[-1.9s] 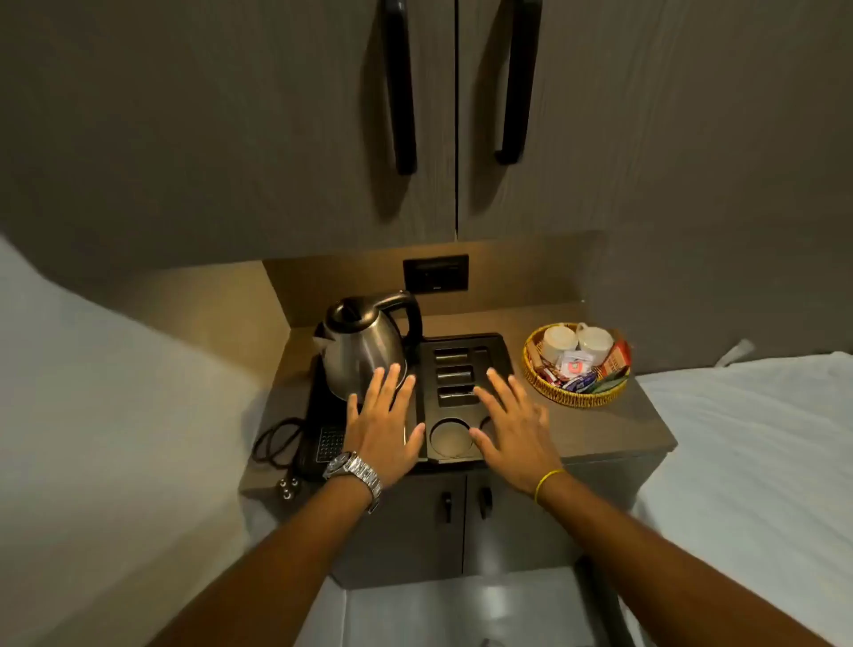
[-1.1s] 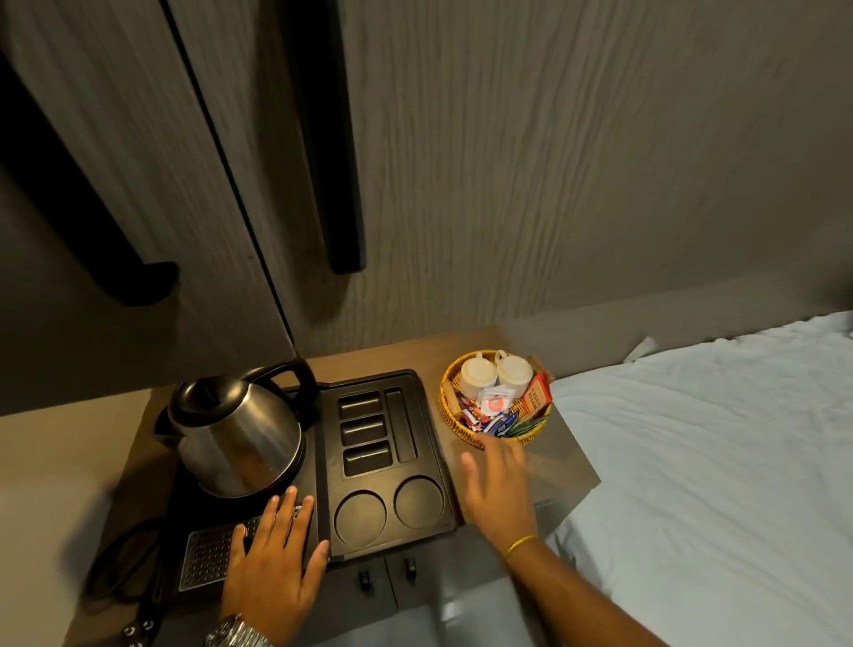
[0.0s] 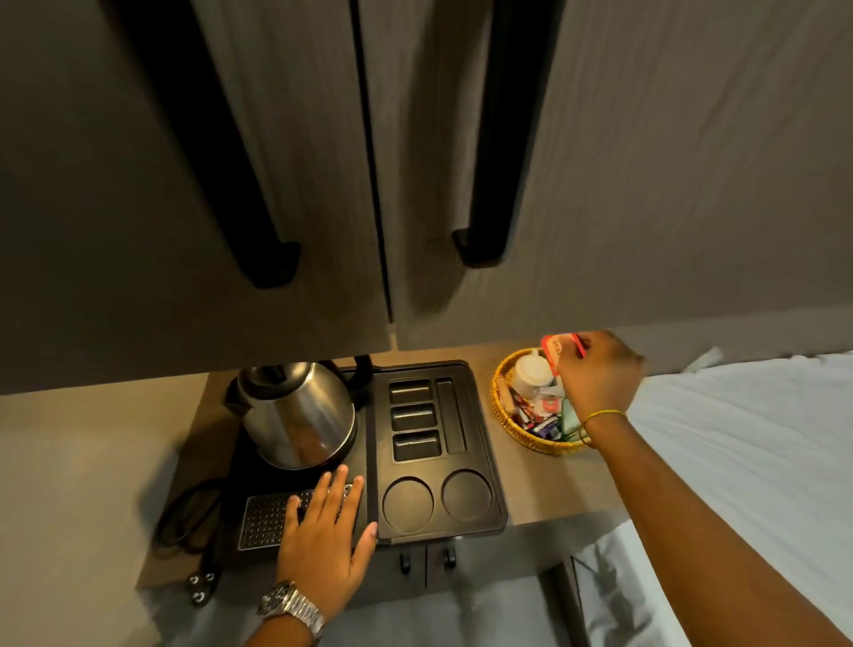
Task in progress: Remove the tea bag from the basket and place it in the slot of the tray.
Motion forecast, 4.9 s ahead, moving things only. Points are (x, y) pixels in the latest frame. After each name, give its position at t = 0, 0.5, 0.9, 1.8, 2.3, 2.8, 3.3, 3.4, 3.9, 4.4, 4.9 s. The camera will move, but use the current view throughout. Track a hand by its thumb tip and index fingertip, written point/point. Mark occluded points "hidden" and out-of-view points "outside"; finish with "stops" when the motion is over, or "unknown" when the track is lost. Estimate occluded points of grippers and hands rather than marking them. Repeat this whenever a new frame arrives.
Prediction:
red tea bags: (560, 350) (398, 376) (400, 384) (404, 389) (404, 382) (405, 374) stops
green tea bags: (569, 419) (569, 419) (569, 419) (569, 419) (569, 419) (569, 419) (576, 423) (575, 422) (560, 387) (409, 394) (397, 415)
right hand: (559, 342)/(568, 369) (403, 374)/(407, 363) (409, 388)/(408, 372) (405, 389)/(392, 384) (412, 362)/(426, 375) (582, 423)/(577, 386) (579, 424)/(567, 406) (582, 424)/(574, 409) (589, 392)/(566, 385) (422, 397)/(414, 391) (410, 436)/(385, 410)

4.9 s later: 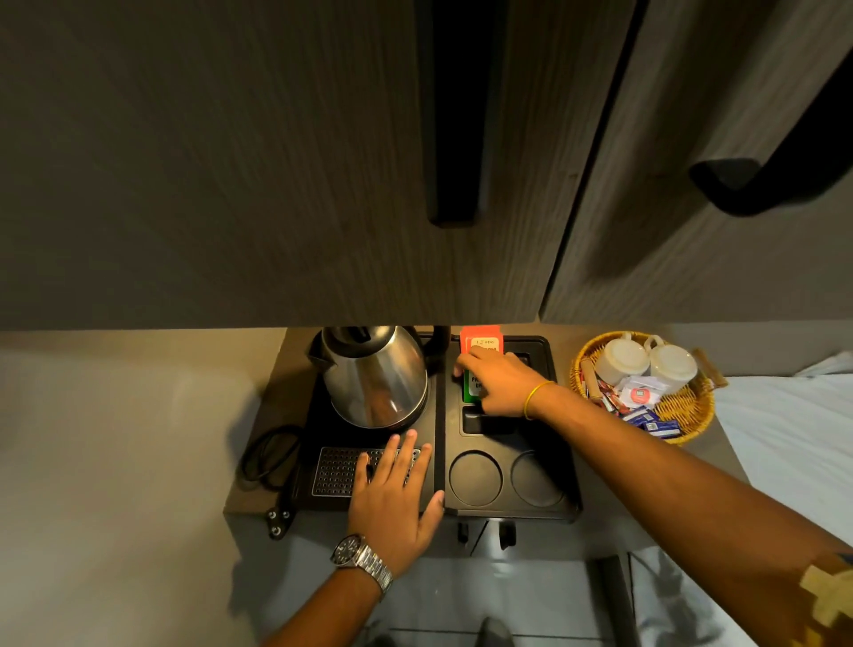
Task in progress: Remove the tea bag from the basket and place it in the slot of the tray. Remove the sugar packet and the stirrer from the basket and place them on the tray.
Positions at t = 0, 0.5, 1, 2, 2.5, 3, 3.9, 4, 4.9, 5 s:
white sugar packets: (640, 392) (640, 392) (642, 393) (503, 404) (477, 421) (487, 417) stops
right hand: (485, 410)/(460, 380) (538, 385)/(527, 356) (667, 407)/(663, 382) (516, 399)/(517, 400) (489, 418)/(491, 413) (530, 402)/(528, 389) (665, 433)/(664, 428) (663, 434)/(659, 429) (675, 444)/(662, 435) (674, 447)/(660, 434)

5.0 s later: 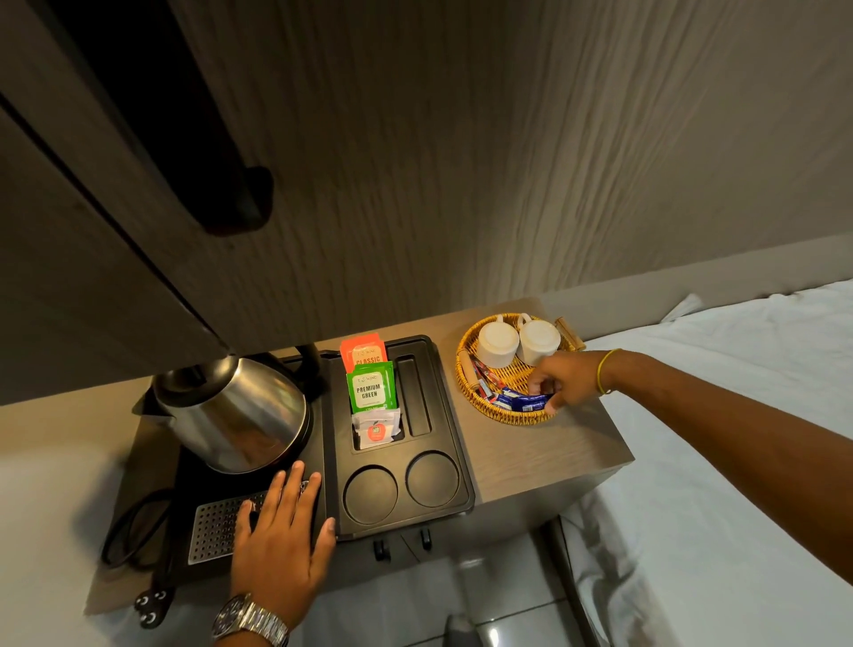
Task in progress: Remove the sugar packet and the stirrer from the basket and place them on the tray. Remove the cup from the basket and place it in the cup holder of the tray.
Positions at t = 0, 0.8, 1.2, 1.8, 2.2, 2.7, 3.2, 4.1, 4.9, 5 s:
blue stick sachets: (529, 400) (420, 405) (411, 414) stops
red stick sachets: (486, 380) (486, 380) (486, 380) (482, 372) (483, 366) (414, 370) (403, 372) stops
white cup: (497, 343) (497, 343) (497, 343) (497, 343) (497, 343) (497, 343) (497, 343) (492, 340) (359, 490) (358, 490)
right hand: (548, 415)/(536, 405) (422, 419)/(431, 423) (417, 403)/(432, 414) (480, 389)/(490, 388) (489, 382)/(490, 385) (419, 386)/(425, 390) (402, 383)/(416, 386) (493, 364)/(494, 323) (369, 528)/(344, 470) (367, 528)/(341, 470)

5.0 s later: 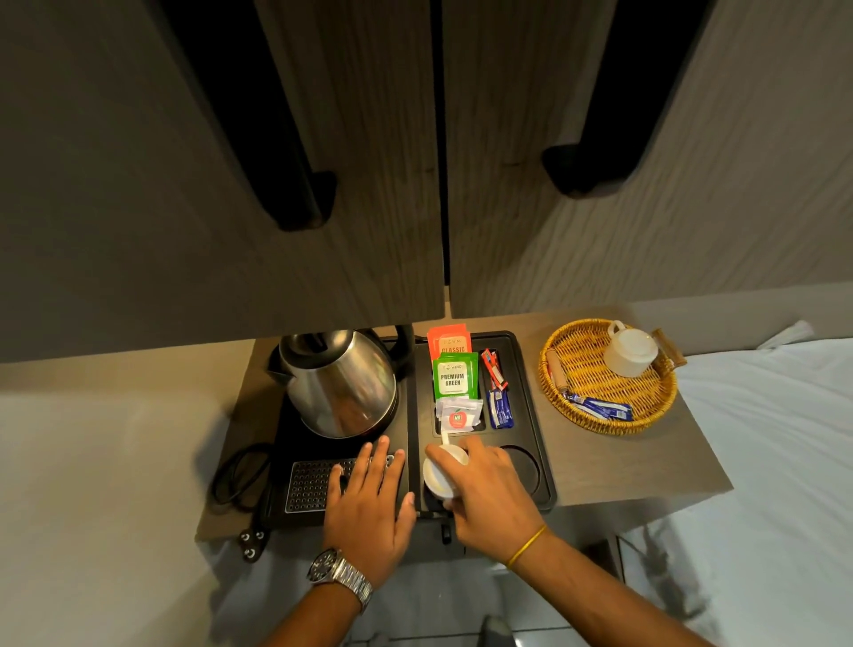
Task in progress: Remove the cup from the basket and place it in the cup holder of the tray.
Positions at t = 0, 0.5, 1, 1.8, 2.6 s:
white cup: (630, 352) (614, 347) (598, 351) (509, 466) (514, 483)
left hand: (407, 498)/(398, 456) (409, 494)/(398, 458) (408, 500)/(399, 457) (404, 494)/(397, 458) (276, 432)/(271, 483)
right hand: (452, 509)/(431, 449) (608, 368)/(611, 328) (593, 373)/(601, 329) (486, 484)/(500, 435) (522, 448)/(534, 467)

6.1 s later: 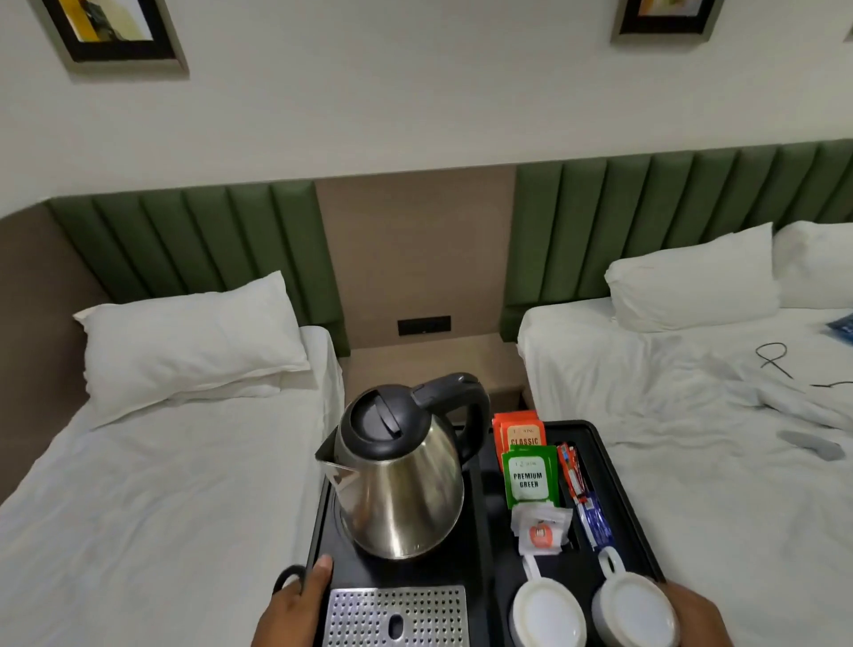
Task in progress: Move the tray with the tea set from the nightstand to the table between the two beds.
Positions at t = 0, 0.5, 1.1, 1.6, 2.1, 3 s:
red tea bags: hidden hidden (442, 326) (437, 340) stops

